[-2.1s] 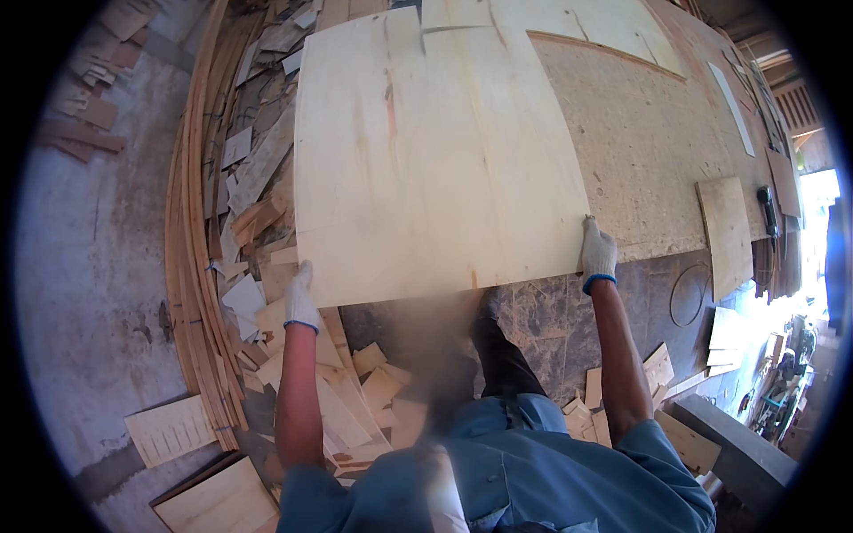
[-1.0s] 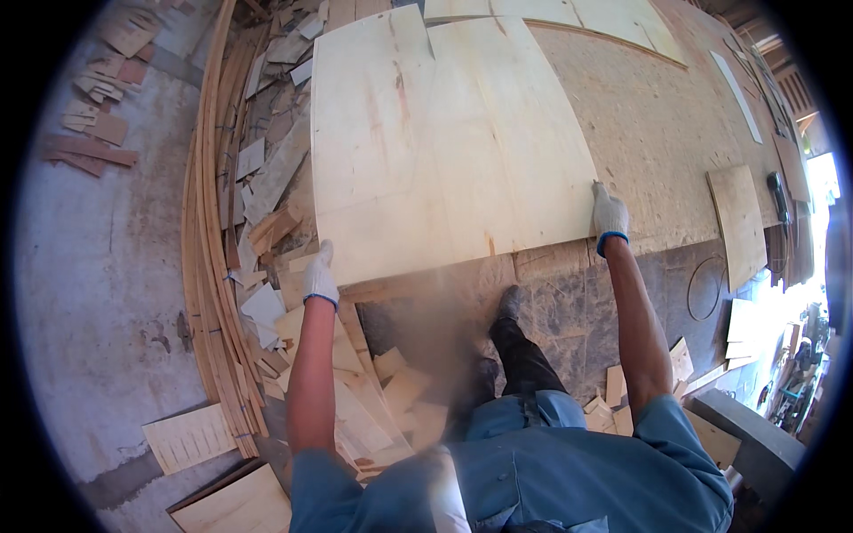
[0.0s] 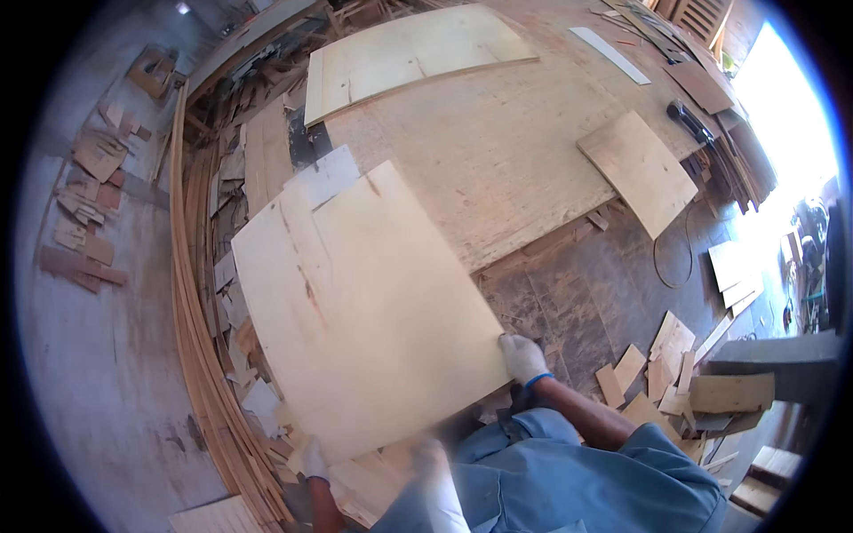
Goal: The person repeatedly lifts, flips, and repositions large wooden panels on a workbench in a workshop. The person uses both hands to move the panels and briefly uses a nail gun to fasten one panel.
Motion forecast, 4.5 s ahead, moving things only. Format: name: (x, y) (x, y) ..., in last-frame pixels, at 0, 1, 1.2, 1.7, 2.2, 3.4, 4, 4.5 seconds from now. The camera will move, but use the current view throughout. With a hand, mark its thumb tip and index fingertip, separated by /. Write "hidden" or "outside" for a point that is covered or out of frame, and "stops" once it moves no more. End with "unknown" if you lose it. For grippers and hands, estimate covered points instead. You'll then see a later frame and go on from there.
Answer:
large notched plywood panel: (363, 306) (351, 271) stops
stack of rectangular plywood panels: (407, 53) (407, 53) (407, 53) (407, 53) (438, 52) (445, 54) (442, 62) (441, 63)
left hand: (313, 439)/(315, 435) (531, 145)/(519, 133) (532, 143)/(522, 131) (525, 157)/(517, 145) (525, 153)/(521, 139) (504, 111)/(493, 98) (473, 75)/(480, 77) (482, 74)/(487, 73)
right hand: (502, 345)/(503, 345) (568, 75)/(568, 85) (553, 63)/(555, 71) (531, 49)/(535, 60) (530, 48)/(535, 60) (535, 49)/(540, 60) (536, 49)/(543, 57) (529, 46)/(529, 57)

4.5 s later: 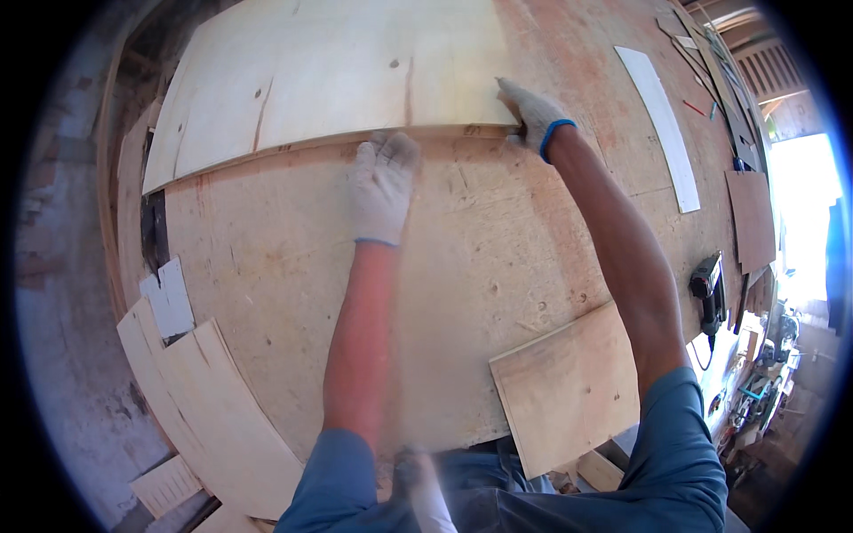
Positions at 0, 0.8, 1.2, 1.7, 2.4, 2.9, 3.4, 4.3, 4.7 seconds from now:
stack of rectangular plywood panels: (333, 73) (507, 114) (650, 210) (636, 201) (667, 172) (669, 178) (622, 131) (504, 130) (492, 115)
black pneumatic nail gun: (708, 289) (708, 289) (708, 289) (712, 287) (715, 314) (689, 294) (735, 264) (720, 278) (720, 278)
left hand: (369, 144)/(385, 134) (495, 241)/(508, 224) (621, 307)/(629, 294) (645, 288)/(643, 277) (723, 257)/(710, 237) (699, 263)/(688, 253) (738, 239)/(732, 243) (371, 492)/(374, 483) (401, 504)/(399, 497)
right hand: (503, 78)/(497, 94) (675, 171)/(666, 187) (736, 267)/(725, 277) (697, 298)/(710, 287) (732, 318)/(722, 308) (711, 292)/(707, 288) (734, 268)/(734, 265) (464, 281)/(429, 283) (472, 244)/(428, 264)

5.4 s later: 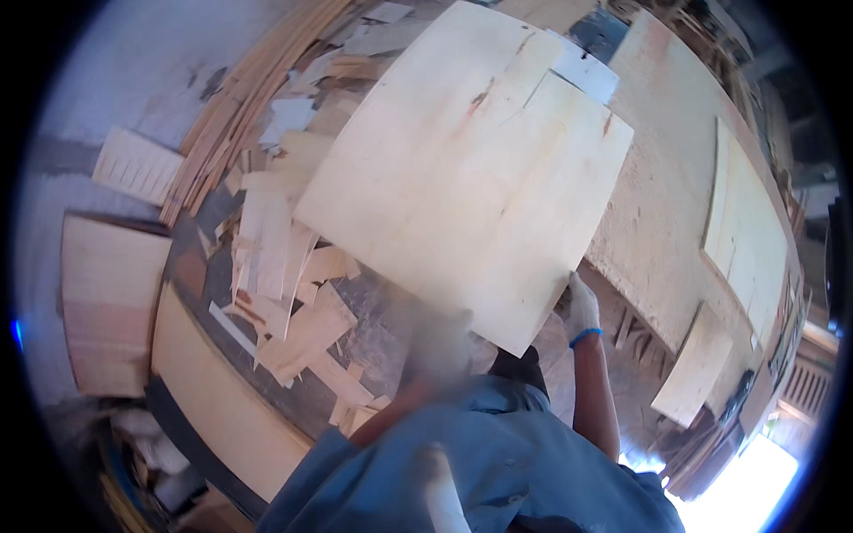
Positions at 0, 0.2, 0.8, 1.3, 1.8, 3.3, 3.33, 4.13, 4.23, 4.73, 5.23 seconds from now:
large notched plywood panel: (473, 173) (440, 178) (396, 186) (426, 143) (555, 134) (597, 114) stops
left hand: (428, 356)/(431, 349) (371, 339)/(376, 332) (247, 279)/(264, 278) (263, 181)/(278, 187) (387, 106)/(396, 123) (436, 120)/(435, 139) stops
right hand: (573, 275)/(557, 279) (530, 296)/(525, 300) (514, 264)/(512, 271) (544, 267)/(529, 279) (636, 301)/(616, 311) (663, 297)/(645, 314) (663, 297)/(645, 314) (663, 302)/(645, 320) (663, 300)/(646, 319) (667, 288)/(649, 307) (665, 289)/(648, 304)

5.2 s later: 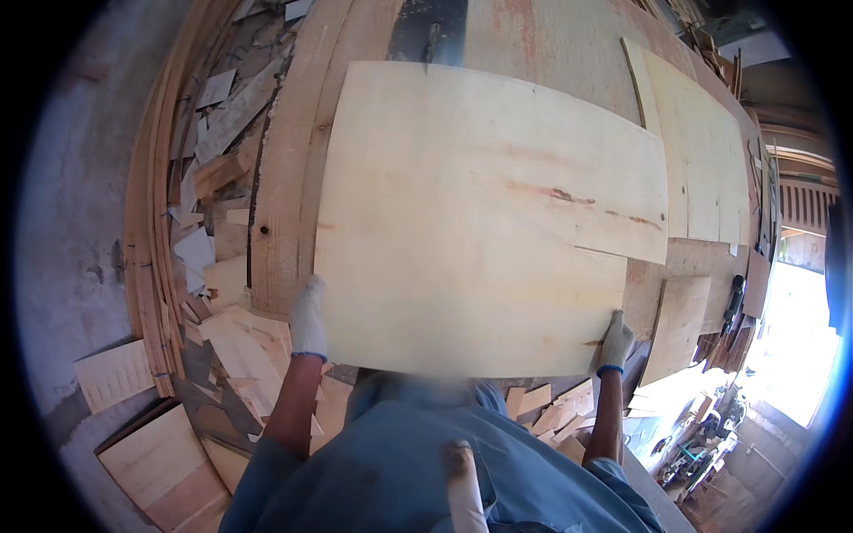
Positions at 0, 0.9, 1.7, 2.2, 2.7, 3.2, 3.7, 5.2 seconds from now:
large notched plywood panel: (482, 220) (487, 191) (493, 153) (498, 141) (498, 129) (499, 118) (502, 114) (385, 316)
left hand: (314, 281)/(325, 286) (319, 235)/(332, 244) (328, 187)/(339, 196) (332, 168)/(344, 180) (336, 149)/(345, 160) (335, 138)/(340, 152) (340, 136)/(334, 148) (318, 416)/(330, 407)
right hand: (619, 313)/(605, 329) (625, 275)/(613, 297) (629, 234)/(620, 256) (630, 222)/(620, 243) (631, 204)/(624, 226) (630, 194)/(623, 215) (629, 190)/(622, 208) (416, 451)/(418, 447)

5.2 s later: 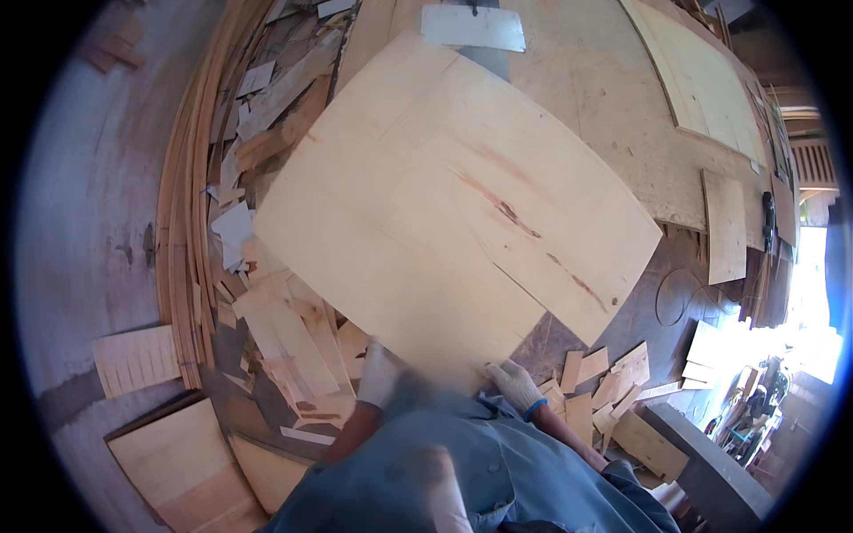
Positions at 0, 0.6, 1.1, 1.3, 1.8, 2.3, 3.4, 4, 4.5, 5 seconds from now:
large notched plywood panel: (450, 207) (436, 212) (433, 180) (445, 168) (467, 151) (471, 143) (471, 118) (473, 93) (472, 88) (471, 86)
left hand: (373, 336)/(388, 327) (332, 307)/(343, 302) (286, 206)/(294, 206) (296, 184)/(306, 189) (321, 171)/(333, 177) (325, 167)/(335, 176) (326, 138)/(335, 146) (331, 110)/(340, 124) (332, 106)/(337, 118) (331, 103)/(337, 119)
right hand: (492, 375)/(492, 375) (600, 280)/(597, 292) (552, 323)/(543, 334) (569, 313)/(558, 322) (596, 282)/(587, 290) (599, 275)/(590, 283) (604, 245)/(595, 257) (601, 205)/(591, 219) stops

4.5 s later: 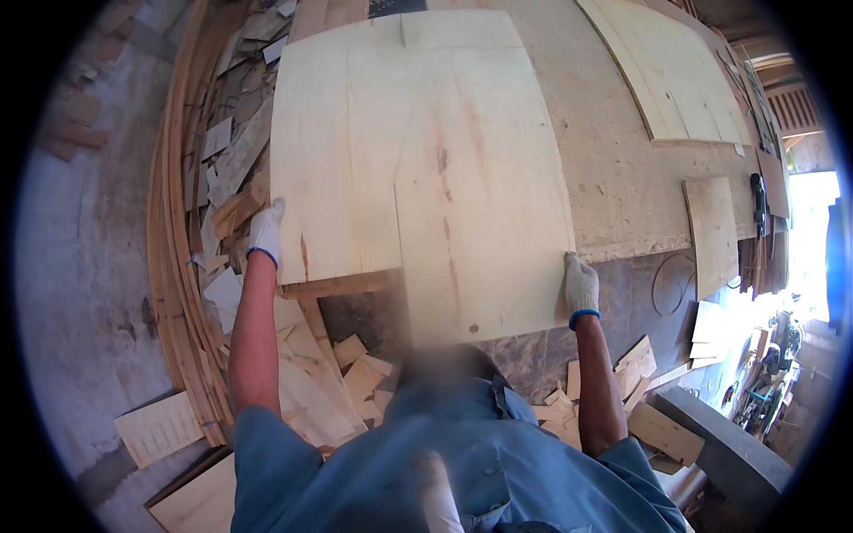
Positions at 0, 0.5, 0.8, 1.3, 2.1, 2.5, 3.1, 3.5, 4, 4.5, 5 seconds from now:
large notched plywood panel: (420, 156) (419, 153) (419, 155) (419, 163) (416, 167) (417, 165) (422, 163) (422, 160) (418, 148) (418, 136) (421, 125)
small rectangular plywood offcut: (461, 28) (458, 25) (457, 27) (462, 29) (614, 157) hidden hidden hidden hidden hidden hidden
left hand: (282, 199)/(291, 206) (280, 197)/(291, 207) (281, 199)/(286, 208) (281, 208)/(286, 220) (282, 201)/(292, 210) (281, 199)/(289, 202) (277, 249)/(290, 246) (278, 244)/(288, 243) (275, 231)/(284, 229) (275, 217)/(282, 215) (274, 202)/(281, 200)
right hand: (570, 256)/(564, 267) (575, 254)/(568, 268) (584, 232)/(585, 243) (521, 38)/(541, 42) (639, 217)/(633, 214) (571, 356)/(547, 360) (539, 313)/(532, 300) (538, 309)/(532, 296) (532, 295)/(526, 282) (542, 269)/(527, 263) (534, 260)/(529, 257)

